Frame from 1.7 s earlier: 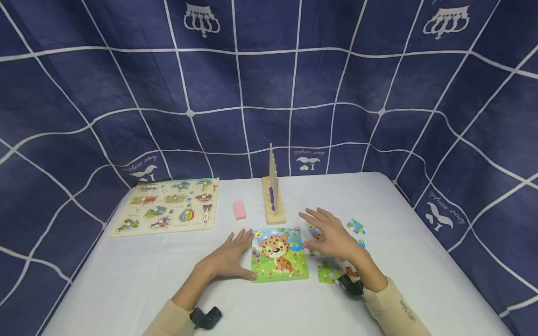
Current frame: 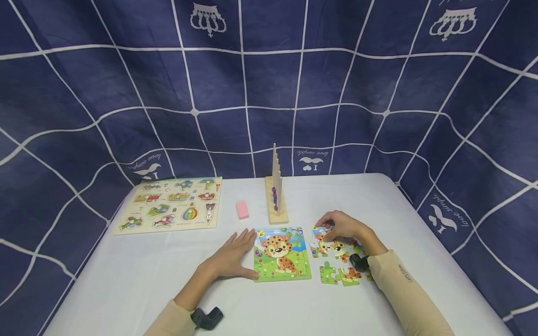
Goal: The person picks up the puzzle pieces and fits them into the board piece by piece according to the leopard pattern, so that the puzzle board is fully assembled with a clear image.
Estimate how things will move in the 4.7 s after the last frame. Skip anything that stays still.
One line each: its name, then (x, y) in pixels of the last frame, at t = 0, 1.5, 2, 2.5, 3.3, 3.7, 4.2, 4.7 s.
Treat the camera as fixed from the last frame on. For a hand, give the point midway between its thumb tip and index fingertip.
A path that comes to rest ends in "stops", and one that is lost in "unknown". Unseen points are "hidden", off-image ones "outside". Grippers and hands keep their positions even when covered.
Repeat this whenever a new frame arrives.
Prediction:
jigsaw corner piece with sun and leopard ear: (322, 233) (296, 239) (278, 242) (267, 240) stops
right hand: (318, 237) (294, 243) (278, 244) (266, 243) stops

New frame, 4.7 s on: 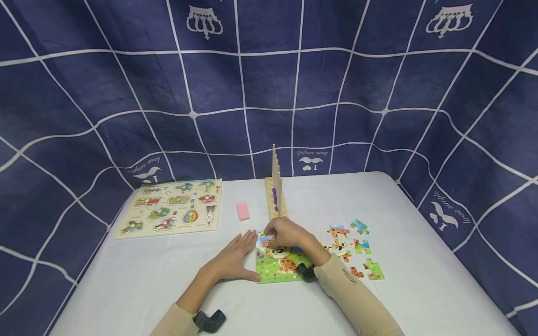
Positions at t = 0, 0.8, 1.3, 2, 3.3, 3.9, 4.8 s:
right hand: (264, 244) (271, 241) (286, 240) (323, 235) (341, 234) stops

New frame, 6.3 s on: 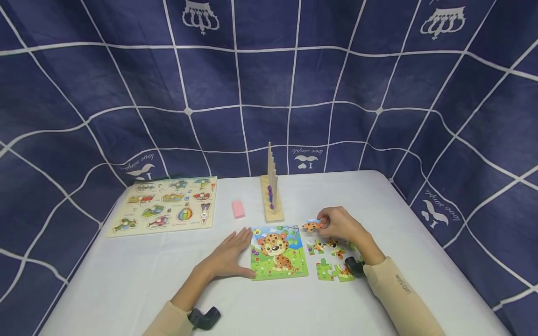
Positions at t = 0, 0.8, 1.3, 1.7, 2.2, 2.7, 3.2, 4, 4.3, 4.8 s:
jigsaw piece with leopard forehead: (313, 227) (278, 233) stops
right hand: (318, 229) (281, 236) (277, 237) (277, 238) (274, 240) (274, 241) (276, 241) (278, 241) (279, 242) (287, 241)

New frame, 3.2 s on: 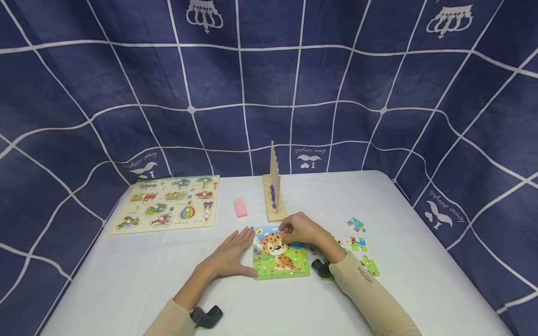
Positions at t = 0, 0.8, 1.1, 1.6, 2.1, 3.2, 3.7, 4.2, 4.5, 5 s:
right hand: (278, 240) (280, 241) (282, 241) (289, 240) (306, 237) (351, 228) (352, 228) (354, 230) (356, 231) (358, 231)

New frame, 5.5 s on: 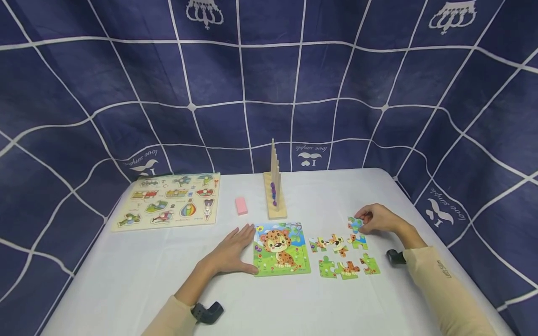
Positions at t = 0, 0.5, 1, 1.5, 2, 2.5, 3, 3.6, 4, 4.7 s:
jigsaw corner piece with blue sky and tree: (356, 224) (350, 223) (336, 222) (311, 224) (296, 229) stops
right hand: (358, 228) (352, 227) (338, 225) (312, 227) (296, 232) (292, 235) stops

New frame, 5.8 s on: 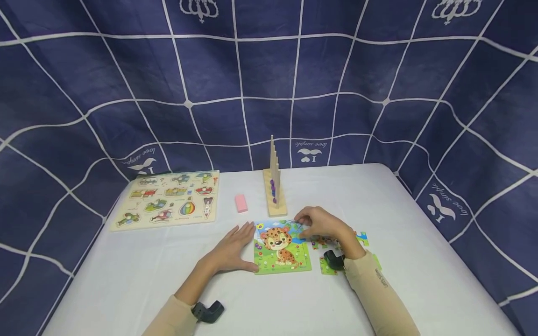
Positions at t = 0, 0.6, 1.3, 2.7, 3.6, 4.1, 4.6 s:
jigsaw piece with purple flowers and leopard cheek: (319, 243) (319, 243) (319, 241) (316, 238) (309, 233) (302, 234) (289, 236)
right hand: (295, 233) (307, 240) (318, 245) (318, 244) (310, 238) (300, 239) (286, 242)

